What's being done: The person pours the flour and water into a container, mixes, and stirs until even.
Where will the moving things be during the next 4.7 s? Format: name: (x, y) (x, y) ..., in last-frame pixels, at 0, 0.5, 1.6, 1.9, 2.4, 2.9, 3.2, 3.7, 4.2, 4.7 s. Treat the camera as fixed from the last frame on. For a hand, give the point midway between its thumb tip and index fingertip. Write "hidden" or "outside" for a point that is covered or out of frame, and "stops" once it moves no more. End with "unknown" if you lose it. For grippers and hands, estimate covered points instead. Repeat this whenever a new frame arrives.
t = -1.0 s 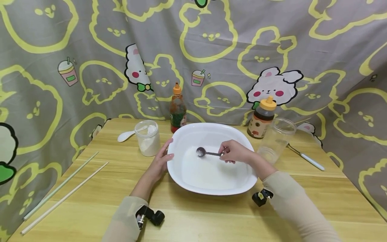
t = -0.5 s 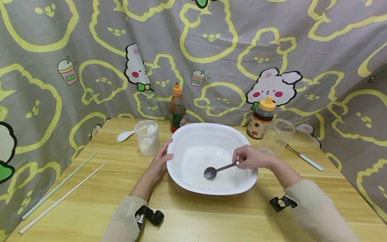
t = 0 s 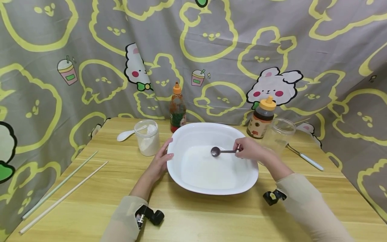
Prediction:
dark brown long-handled spoon: (225, 151) (208, 164) (205, 159) (207, 174) (228, 161) (209, 157) (205, 172) (227, 160) (206, 160) (225, 162)
right hand: (237, 154) (223, 164) (218, 162) (223, 173) (242, 161) (222, 161) (221, 172) (240, 163) (220, 163) (238, 163)

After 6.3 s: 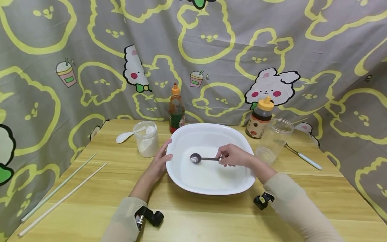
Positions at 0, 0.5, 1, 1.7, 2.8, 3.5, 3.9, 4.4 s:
dark brown long-handled spoon: (207, 159) (223, 164) (209, 156) (224, 164) (221, 166) (205, 158) (214, 175) (226, 152)
right hand: (220, 163) (235, 166) (222, 159) (238, 166) (233, 167) (218, 161) (230, 173) (237, 155)

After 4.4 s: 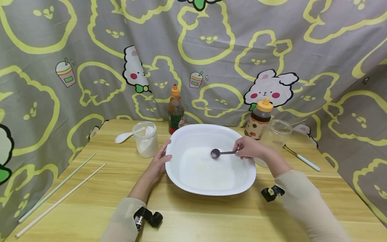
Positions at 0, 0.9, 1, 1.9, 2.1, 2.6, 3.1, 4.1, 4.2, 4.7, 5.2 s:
dark brown long-handled spoon: (225, 153) (214, 176) (220, 175) (224, 147) (214, 148) (198, 159) (215, 174) (228, 150) (224, 149) (204, 156) (210, 176)
right hand: (236, 155) (229, 175) (236, 174) (234, 149) (225, 151) (210, 162) (229, 172) (238, 153) (233, 152) (215, 159) (225, 175)

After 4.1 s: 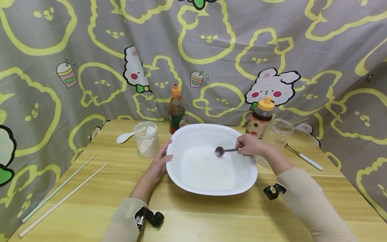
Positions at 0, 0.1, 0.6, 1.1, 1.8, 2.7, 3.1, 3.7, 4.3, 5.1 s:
dark brown long-handled spoon: (229, 150) (225, 149) (205, 155) (211, 176) (227, 158) (202, 170) (229, 176) (227, 151) (201, 154) (223, 179)
right hand: (239, 152) (234, 152) (216, 159) (226, 175) (239, 159) (216, 170) (243, 171) (237, 153) (210, 158) (237, 176)

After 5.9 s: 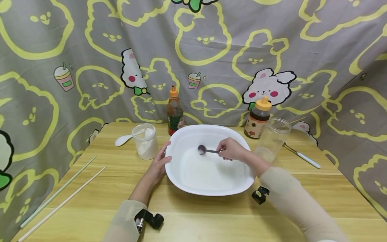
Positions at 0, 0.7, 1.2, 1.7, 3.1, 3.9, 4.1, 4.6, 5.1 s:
dark brown long-handled spoon: (211, 151) (198, 170) (225, 176) (223, 155) (208, 165) (217, 153) (206, 159) (229, 164) (214, 170)
right hand: (219, 155) (211, 173) (240, 173) (234, 157) (221, 168) (226, 157) (217, 162) (239, 165) (229, 171)

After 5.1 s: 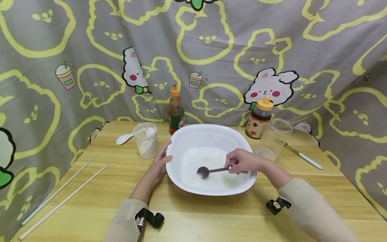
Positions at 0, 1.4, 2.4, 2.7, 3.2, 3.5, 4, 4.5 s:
dark brown long-handled spoon: (215, 170) (201, 164) (214, 151) (200, 163) (231, 173) (237, 157) (210, 150) (204, 175)
right hand: (230, 171) (213, 168) (223, 155) (214, 165) (245, 170) (248, 157) (219, 155) (219, 174)

